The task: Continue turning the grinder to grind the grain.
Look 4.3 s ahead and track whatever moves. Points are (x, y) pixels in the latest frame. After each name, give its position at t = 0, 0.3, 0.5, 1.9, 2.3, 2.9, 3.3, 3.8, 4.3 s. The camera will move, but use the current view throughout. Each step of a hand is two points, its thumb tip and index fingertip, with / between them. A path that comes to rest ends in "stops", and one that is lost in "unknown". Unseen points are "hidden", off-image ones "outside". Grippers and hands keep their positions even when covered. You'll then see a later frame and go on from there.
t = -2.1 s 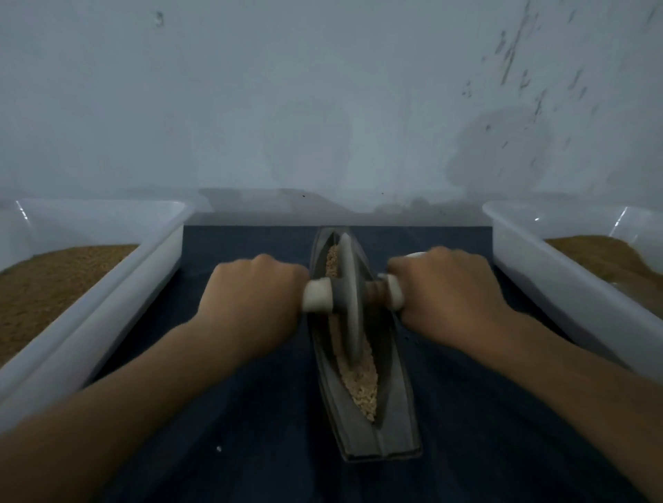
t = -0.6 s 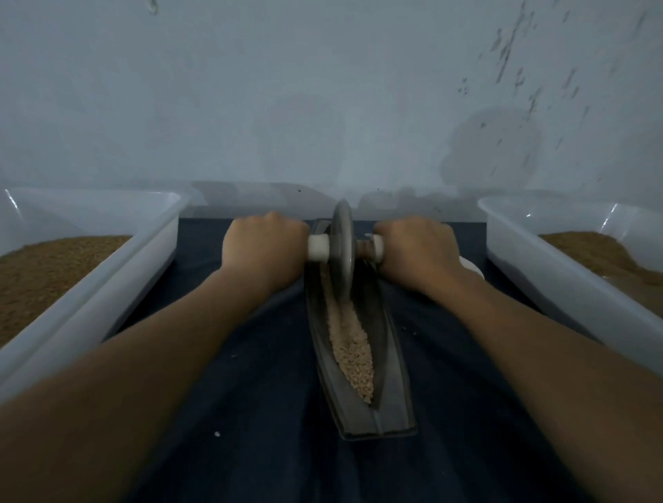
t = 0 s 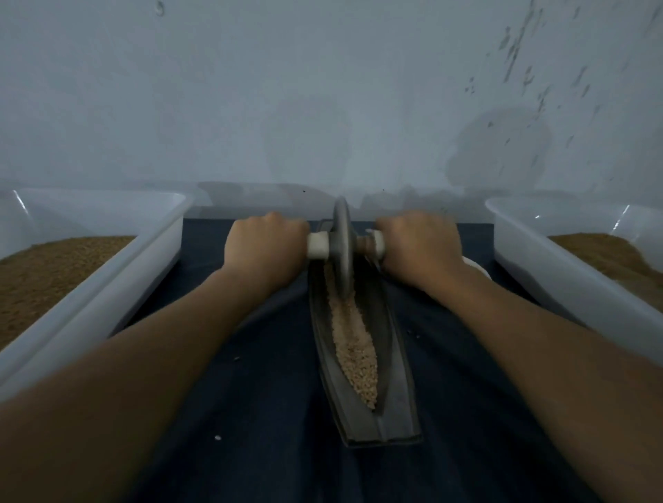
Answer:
metal grinding wheel with white handles: (343, 246) (353, 290) (352, 278) (339, 256) (364, 302) (362, 304) (348, 283) (344, 258) (350, 263)
left hand: (296, 247)/(292, 243) (284, 300)/(286, 281) (288, 275)/(288, 267) (292, 263)/(289, 258) (280, 309)/(282, 291) (276, 308)/(277, 297) (288, 296)/(282, 287) (296, 259)/(293, 255) (291, 260)/(290, 258)
right hand: (376, 250)/(387, 246) (408, 298)/(421, 290) (396, 280)/(407, 273) (382, 256)/(388, 252) (418, 304)/(424, 293) (419, 302)/(423, 292) (406, 283)/(409, 276) (387, 253)/(393, 249) (398, 263)/(400, 260)

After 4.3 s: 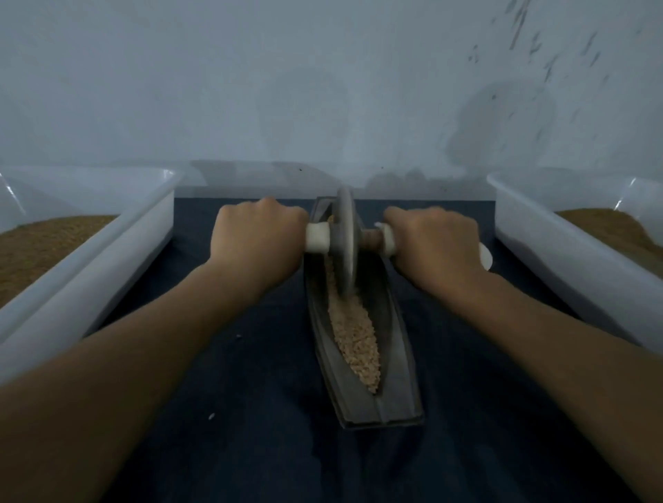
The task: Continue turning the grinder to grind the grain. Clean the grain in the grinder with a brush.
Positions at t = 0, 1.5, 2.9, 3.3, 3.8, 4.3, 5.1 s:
metal grinding wheel with white handles: (347, 239) (358, 272) (354, 276) (356, 272) (345, 234) (299, 217) (250, 193)
orange-handled brush: hidden hidden (444, 235) (444, 235) (448, 245) (452, 253) (332, 212)
left hand: (286, 235)/(285, 234) (287, 274)/(285, 261) (282, 290)/(279, 276) (283, 284)/(282, 268) (287, 241)/(285, 240) (282, 255)/(274, 256) (255, 247)/(250, 246)
right hand: (396, 239)/(399, 235) (417, 275)/(428, 270) (421, 267)/(436, 268) (418, 279)/(435, 272) (387, 234)/(398, 224) (450, 283)/(469, 244) (328, 210)/(344, 233)

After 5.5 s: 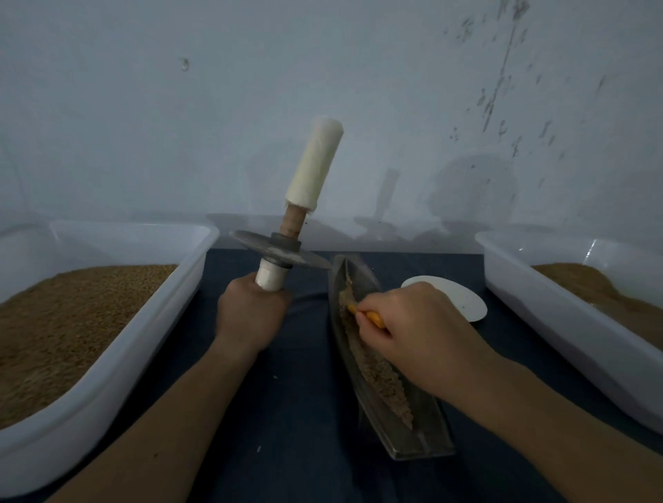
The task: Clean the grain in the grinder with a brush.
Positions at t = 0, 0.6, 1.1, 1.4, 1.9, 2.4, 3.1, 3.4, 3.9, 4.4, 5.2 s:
metal grinding wheel with white handles: (282, 249) (280, 246) (278, 245) (277, 246) (280, 246) (282, 247) (284, 247) (284, 247) (285, 246) (286, 248) (305, 259)
orange-handled brush: (362, 312) (359, 296) (355, 319) (362, 322) hidden (398, 368) (386, 409) hidden hidden (374, 373) (473, 292)
right hand: (355, 309)/(366, 333) (355, 289)/(369, 317) (364, 316)/(366, 335) (380, 315)/(370, 322) (494, 298)/(473, 318) (417, 292)/(426, 322) (400, 299)/(415, 330) (412, 318)/(440, 357) (404, 326)/(426, 361) (405, 300)/(409, 319) (493, 282)/(484, 276)

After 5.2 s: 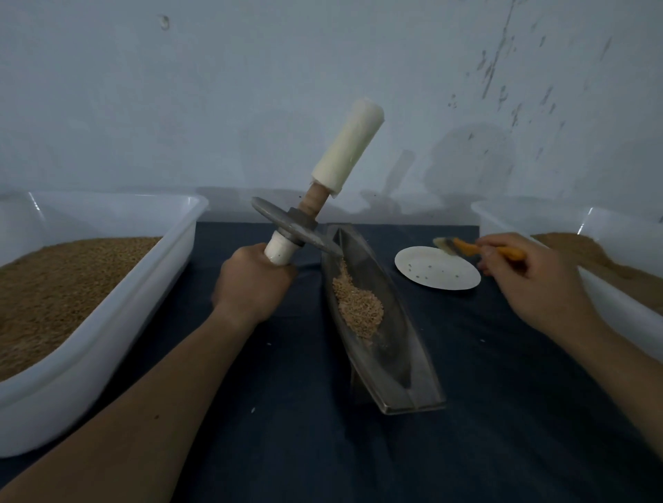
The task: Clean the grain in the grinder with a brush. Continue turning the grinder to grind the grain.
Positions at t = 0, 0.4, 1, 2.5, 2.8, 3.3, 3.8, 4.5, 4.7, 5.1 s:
metal grinding wheel with white handles: (297, 227) (311, 237) (328, 239) (357, 274) (354, 257) (363, 268) (359, 260) (356, 256) (368, 287) (358, 256)
orange-handled brush: (466, 248) (458, 280) (450, 263) stops
left hand: (288, 268)/(280, 273) (299, 271)/(291, 269) (297, 264)/(289, 269) (299, 276)/(302, 272) (305, 259)/(308, 254) (312, 268)/(315, 258) (307, 261)/(308, 256) (306, 257)/(307, 255) (303, 295)/(305, 286) (311, 253)/(311, 247)
right hand: (487, 247)/(478, 242) (465, 311)/(449, 281) (467, 285)/(468, 251) (404, 278)/(415, 272) (387, 265)/(404, 263) (392, 289)/(392, 263) (386, 273)/(399, 267) (390, 267)/(401, 260) (413, 295)/(430, 289) (390, 267)/(401, 264)

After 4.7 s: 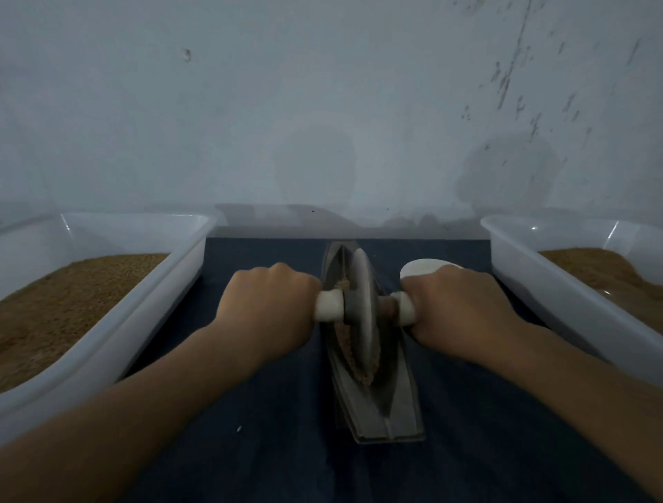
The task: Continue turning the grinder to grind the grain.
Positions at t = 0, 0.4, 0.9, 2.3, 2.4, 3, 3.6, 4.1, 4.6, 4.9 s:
metal grinding wheel with white handles: (363, 307) (357, 274) (351, 276) (358, 300) (366, 316) (373, 323) (371, 322) (372, 320) (360, 287) (358, 286)
left hand: (299, 314)/(299, 305) (310, 271)/(310, 264) (307, 276)/(305, 271) (301, 306)/(299, 295) (290, 323)/(294, 304) (292, 326)/(294, 308) (291, 324)/(295, 304) (294, 329)/(296, 309) (305, 298)/(304, 285) (304, 288)/(301, 282)
right hand: (410, 315)/(426, 310) (391, 285)/(400, 282) (388, 283)/(402, 280) (402, 303)/(415, 301) (414, 321)/(429, 316) (420, 325)/(435, 321) (424, 324)/(433, 317) (424, 328)/(437, 321) (405, 298)/(417, 295) (402, 293)/(414, 290)

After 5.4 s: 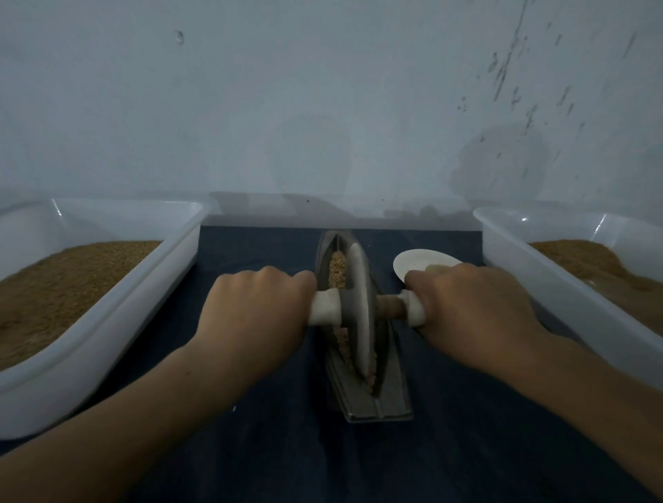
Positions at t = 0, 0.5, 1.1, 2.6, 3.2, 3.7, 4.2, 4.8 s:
metal grinding wheel with white handles: (359, 307) (358, 303) (357, 297) (352, 287) (350, 284) (356, 298) (362, 311) (362, 307)
left hand: (283, 317)/(288, 298) (287, 315)/(289, 299) (293, 304)/(296, 291) (292, 285)/(292, 277) (292, 283)/(291, 277) (285, 309)/(286, 294) (285, 316)/(287, 299) (286, 310)/(289, 296)
right hand: (418, 310)/(429, 303) (416, 310)/(430, 302) (412, 303)/(425, 298) (404, 289)/(409, 280) (399, 284)/(404, 277) (411, 305)/(416, 295) (416, 312)/(426, 303) (414, 316)/(425, 307)

